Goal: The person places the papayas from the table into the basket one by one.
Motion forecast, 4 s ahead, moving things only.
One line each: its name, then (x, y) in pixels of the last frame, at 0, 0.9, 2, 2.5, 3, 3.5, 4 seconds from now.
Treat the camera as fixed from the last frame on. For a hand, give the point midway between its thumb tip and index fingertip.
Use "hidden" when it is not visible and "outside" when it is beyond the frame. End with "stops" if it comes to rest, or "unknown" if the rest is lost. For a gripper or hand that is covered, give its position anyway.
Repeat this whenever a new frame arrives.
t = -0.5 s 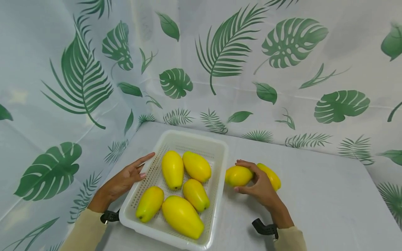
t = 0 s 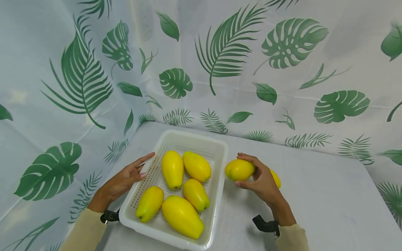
small yellow papaya: (240, 170) (228, 159) (209, 151) stops
right hand: (243, 168) (231, 157) (211, 149) (211, 147) (213, 146) (224, 145) (238, 148)

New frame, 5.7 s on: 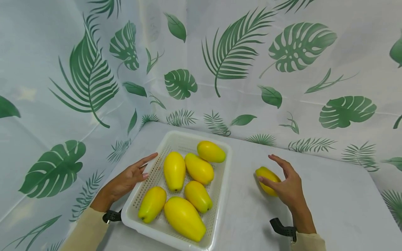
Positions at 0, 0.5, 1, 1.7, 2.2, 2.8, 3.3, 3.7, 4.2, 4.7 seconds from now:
yellow papaya with green tip: (269, 181) (269, 181) (267, 179) (261, 176) (258, 171) (253, 167) (248, 166) (241, 166) (232, 165) (219, 165)
right hand: (270, 165) (268, 170) (265, 173) (259, 171) (257, 166) (252, 163) (246, 161) (239, 162) (230, 161) (218, 163)

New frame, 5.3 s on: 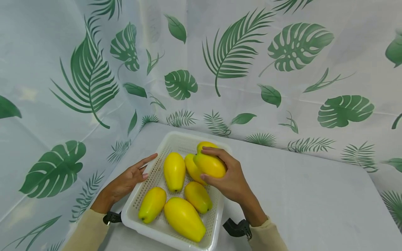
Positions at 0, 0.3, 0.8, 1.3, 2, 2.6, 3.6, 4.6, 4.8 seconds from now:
yellow papaya with green tip: (210, 165) (205, 165) (200, 165) (194, 165) (188, 167) (187, 167) (190, 177) stops
right hand: (208, 163) (203, 163) (198, 163) (191, 163) (187, 165) (186, 165) (200, 163) (220, 166) (222, 165)

